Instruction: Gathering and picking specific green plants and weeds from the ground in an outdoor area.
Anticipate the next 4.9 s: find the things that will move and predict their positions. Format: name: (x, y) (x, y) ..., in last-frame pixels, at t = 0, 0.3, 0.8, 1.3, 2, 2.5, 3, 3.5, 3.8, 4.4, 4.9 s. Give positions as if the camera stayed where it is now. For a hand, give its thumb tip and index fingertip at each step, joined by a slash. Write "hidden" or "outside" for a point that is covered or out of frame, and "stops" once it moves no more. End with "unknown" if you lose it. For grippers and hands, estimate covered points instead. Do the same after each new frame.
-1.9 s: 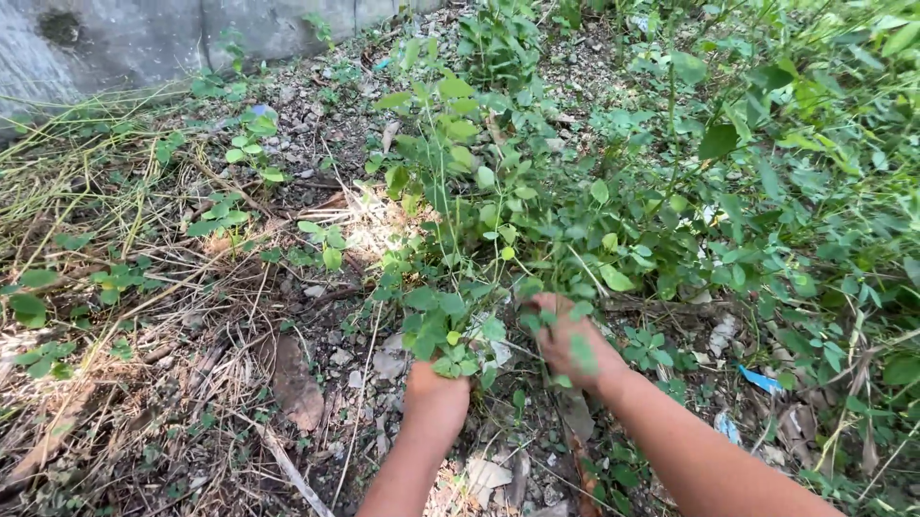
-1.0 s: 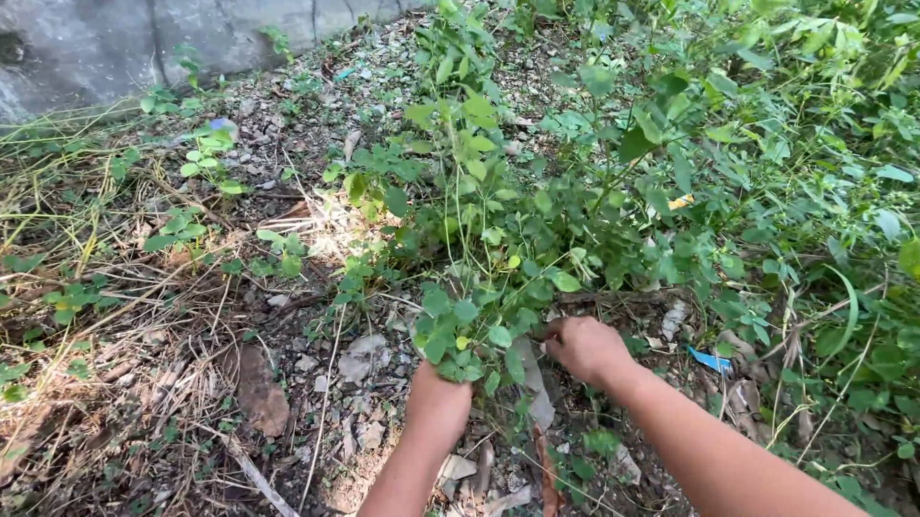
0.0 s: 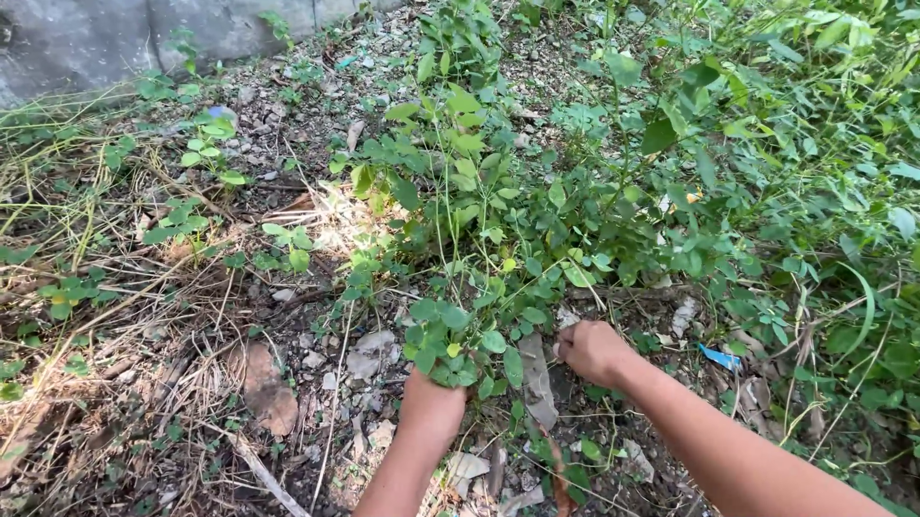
bunch of leafy green plants: (463, 287) (467, 292) (475, 293) (474, 291) (470, 288) (468, 291) (472, 293) (471, 296) (494, 280) (485, 293) (574, 282)
left hand: (463, 375)/(454, 367) (466, 378)/(457, 369) (472, 379)/(464, 370) (474, 378)/(465, 369) (474, 378)/(467, 370) (473, 382)/(466, 373) (473, 387)/(467, 379) (478, 380)/(473, 373) (494, 375)/(487, 367) (484, 389)/(478, 381) (578, 380)/(569, 371)
right hand: (563, 354)/(568, 366) (564, 358)/(567, 371) (564, 362)/(569, 372) (556, 359)/(559, 372) (551, 348)/(543, 340) (536, 347)/(535, 347) (546, 344)/(546, 339) (560, 357)/(559, 361) (553, 368)/(531, 350) (538, 363)/(530, 380) (600, 343)/(587, 340)

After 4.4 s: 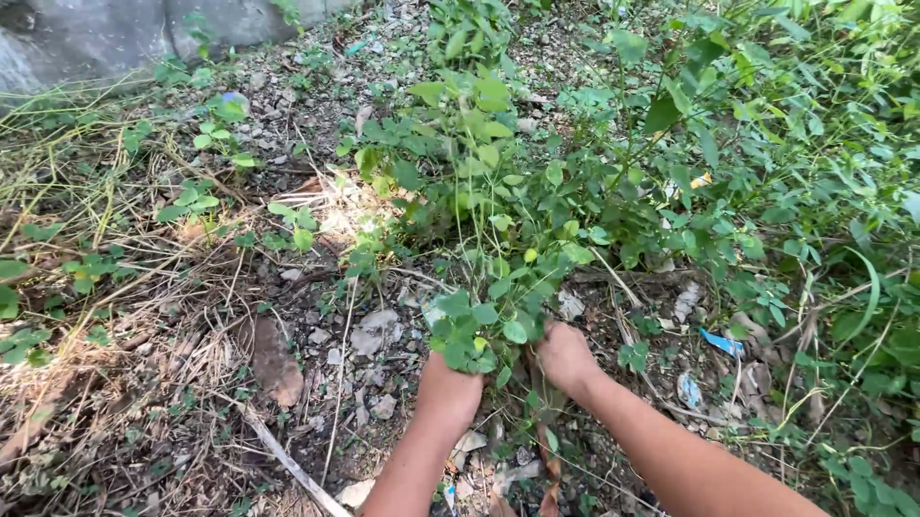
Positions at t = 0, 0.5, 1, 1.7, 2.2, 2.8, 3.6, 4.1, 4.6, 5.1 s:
bunch of leafy green plants: (483, 276) (570, 265) (557, 267) (562, 283) (578, 276) (550, 270) (555, 269) (574, 265) (618, 262) (620, 263)
bushy small-leaved weed: hidden (721, 199) (721, 199) (721, 199) (721, 199) (721, 199) (721, 199) (746, 190) (760, 185) (731, 177)
left hand: (480, 368)/(475, 361) (571, 360)/(563, 352) (572, 375)/(566, 367) (583, 382)/(577, 376) (610, 380)/(605, 374) (594, 372)/(590, 367) (599, 374)/(596, 369) (617, 366)/(614, 363) (658, 366)/(655, 365) (660, 362)/(656, 361)
right hand: (534, 345)/(526, 361) (593, 324)/(581, 322) (645, 311)/(632, 314) (645, 350)/(642, 363) (622, 352)/(621, 357) (675, 347)/(665, 333) (685, 365)/(675, 339) (722, 326)/(718, 329) (752, 358)/(747, 349) (701, 337)/(714, 328)

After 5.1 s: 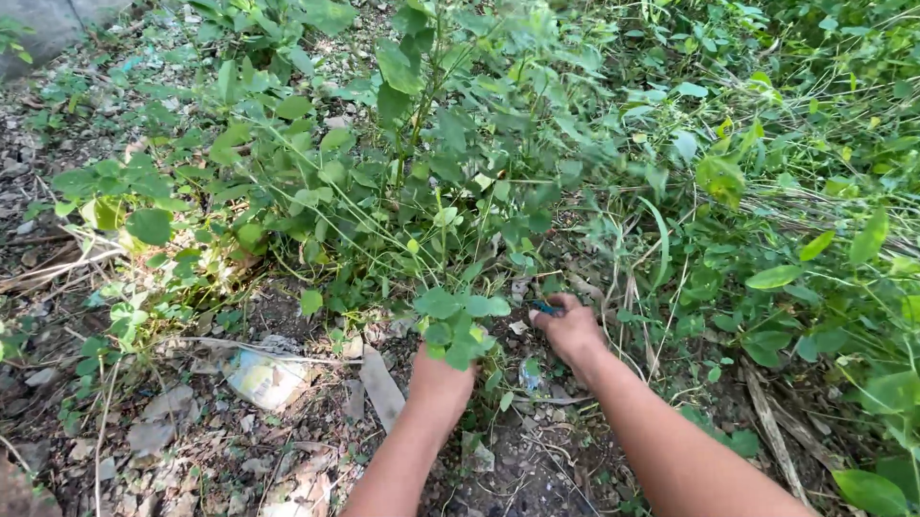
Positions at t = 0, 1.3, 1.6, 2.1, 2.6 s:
bunch of leafy green plants: (424, 270) (369, 254) (349, 247) (226, 244) (52, 244)
bushy small-leaved weed: (532, 151) (465, 133) (421, 127) (293, 147) (85, 123)
left hand: (480, 366)/(481, 363) (441, 367)/(447, 365) (409, 368)/(416, 367) (291, 393)/(303, 380) (71, 390)/(106, 383)
right hand: (529, 321)/(545, 306) (495, 317)/(490, 332) (489, 326)/(488, 368) (264, 319)/(270, 331) (73, 357)/(133, 353)

